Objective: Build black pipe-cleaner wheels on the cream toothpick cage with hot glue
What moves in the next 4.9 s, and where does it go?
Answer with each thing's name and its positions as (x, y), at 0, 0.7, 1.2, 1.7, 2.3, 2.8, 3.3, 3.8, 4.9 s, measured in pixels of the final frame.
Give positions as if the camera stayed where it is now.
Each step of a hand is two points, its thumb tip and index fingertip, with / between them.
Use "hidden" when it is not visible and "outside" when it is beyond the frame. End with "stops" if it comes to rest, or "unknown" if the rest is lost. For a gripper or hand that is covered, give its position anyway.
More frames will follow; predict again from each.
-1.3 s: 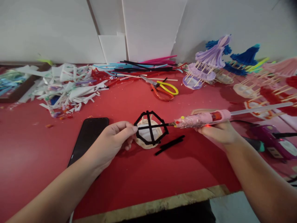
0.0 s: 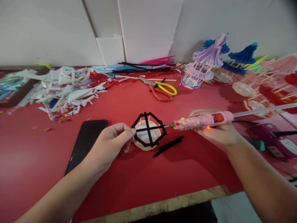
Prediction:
pink hot glue gun: (203, 121) (200, 119) (203, 117) (209, 113) (207, 114) (205, 121) (197, 131) (192, 130) (194, 132)
left hand: (136, 131)/(129, 138) (136, 131)/(130, 138) (134, 129)/(128, 135) (142, 144)/(136, 119) (149, 146)/(131, 123) (148, 147)/(146, 138) (152, 138)/(157, 136) (146, 130)/(149, 122) (147, 132)/(149, 127)
right hand: (193, 130)/(195, 127) (195, 128)/(191, 125) (198, 126)/(194, 122) (198, 123)/(198, 122) (196, 123)/(197, 122) (194, 129)/(195, 131) (190, 133)/(191, 133) stops

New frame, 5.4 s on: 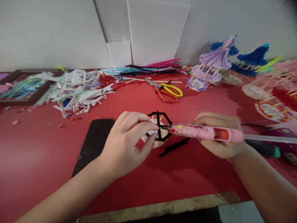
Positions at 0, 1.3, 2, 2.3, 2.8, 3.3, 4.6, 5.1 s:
pink hot glue gun: (205, 133) (206, 142) (206, 142) (208, 142) (210, 142) (208, 143) hidden (202, 109)
left hand: (152, 133)/(157, 131) (145, 144)/(164, 133) (145, 145)/(163, 135) (149, 141)/(161, 131) (148, 141)/(161, 133) (148, 142)/(161, 134) (155, 144)/(140, 112) (148, 142)/(145, 113)
right hand: (198, 135)/(197, 134) (198, 140)/(201, 142) (198, 140)/(204, 144) (200, 142)/(200, 142) (201, 142)/(198, 141) (198, 142)/(196, 141) unknown

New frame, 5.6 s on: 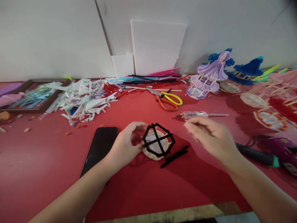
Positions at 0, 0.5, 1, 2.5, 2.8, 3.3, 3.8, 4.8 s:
left hand: (147, 142)/(145, 126) (147, 146)/(148, 132) (145, 142)/(147, 133) (141, 140)/(142, 143) (141, 140)/(142, 143) (147, 137)/(140, 135) (149, 141)/(137, 138) (149, 137)/(141, 135)
right hand: (178, 125)/(180, 132) (172, 137)/(174, 143) (172, 134)/(175, 145) (171, 134)/(173, 144) (171, 134)/(173, 143) (171, 135)/(175, 145) (168, 134)/(174, 143) (185, 121)/(192, 135)

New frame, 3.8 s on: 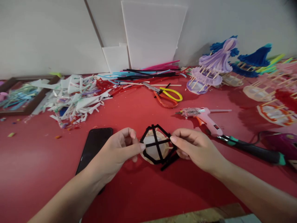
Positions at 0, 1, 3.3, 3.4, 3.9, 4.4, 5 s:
pink hot glue gun: (202, 116) (202, 116) hidden (200, 140) (198, 140) (200, 140) (204, 142)
left hand: (146, 145)/(134, 142) (147, 140)/(138, 137) (141, 136)/(142, 129) (141, 135)/(143, 129) (139, 133)/(140, 128) (134, 127)/(133, 126) (127, 126)/(128, 124)
right hand: (168, 137)/(175, 145) (186, 120)/(194, 136) unknown

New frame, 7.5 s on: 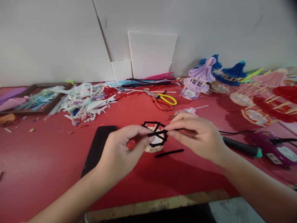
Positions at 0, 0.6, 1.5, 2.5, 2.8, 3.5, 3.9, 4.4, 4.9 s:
left hand: (151, 136)/(152, 137) (143, 132)/(145, 131) (138, 131)/(134, 131) (140, 130)/(138, 130) (140, 131)/(137, 131) (140, 132)/(139, 131) (144, 132)/(139, 130) (145, 134)/(131, 134) (147, 133)/(136, 131)
right hand: (169, 129)/(164, 131) (162, 128)/(157, 128) (164, 127)/(167, 130) (164, 126)/(170, 134) (164, 127)/(170, 134) (163, 128)/(170, 136) (163, 128)/(169, 136) (162, 129)/(168, 138) (160, 129)/(168, 137)

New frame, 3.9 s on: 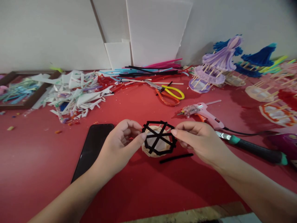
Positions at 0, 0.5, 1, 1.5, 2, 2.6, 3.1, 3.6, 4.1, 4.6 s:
left hand: (146, 134)/(140, 131) (147, 139)/(130, 137) (151, 137)/(136, 133) (152, 136)/(144, 133) (151, 136)/(143, 132) (142, 125)/(141, 133) (140, 132)/(133, 128) (129, 122)/(126, 117) (125, 119)/(121, 115) (116, 119)/(116, 118)
right hand: (170, 130)/(176, 139) (169, 131)/(176, 141) (168, 132)/(176, 141) (165, 136)/(175, 145) (164, 135)/(175, 145) (167, 132)/(178, 143) (202, 107)/(202, 110) (211, 126)/(202, 143) (173, 143)/(170, 144) (183, 125)/(183, 129)

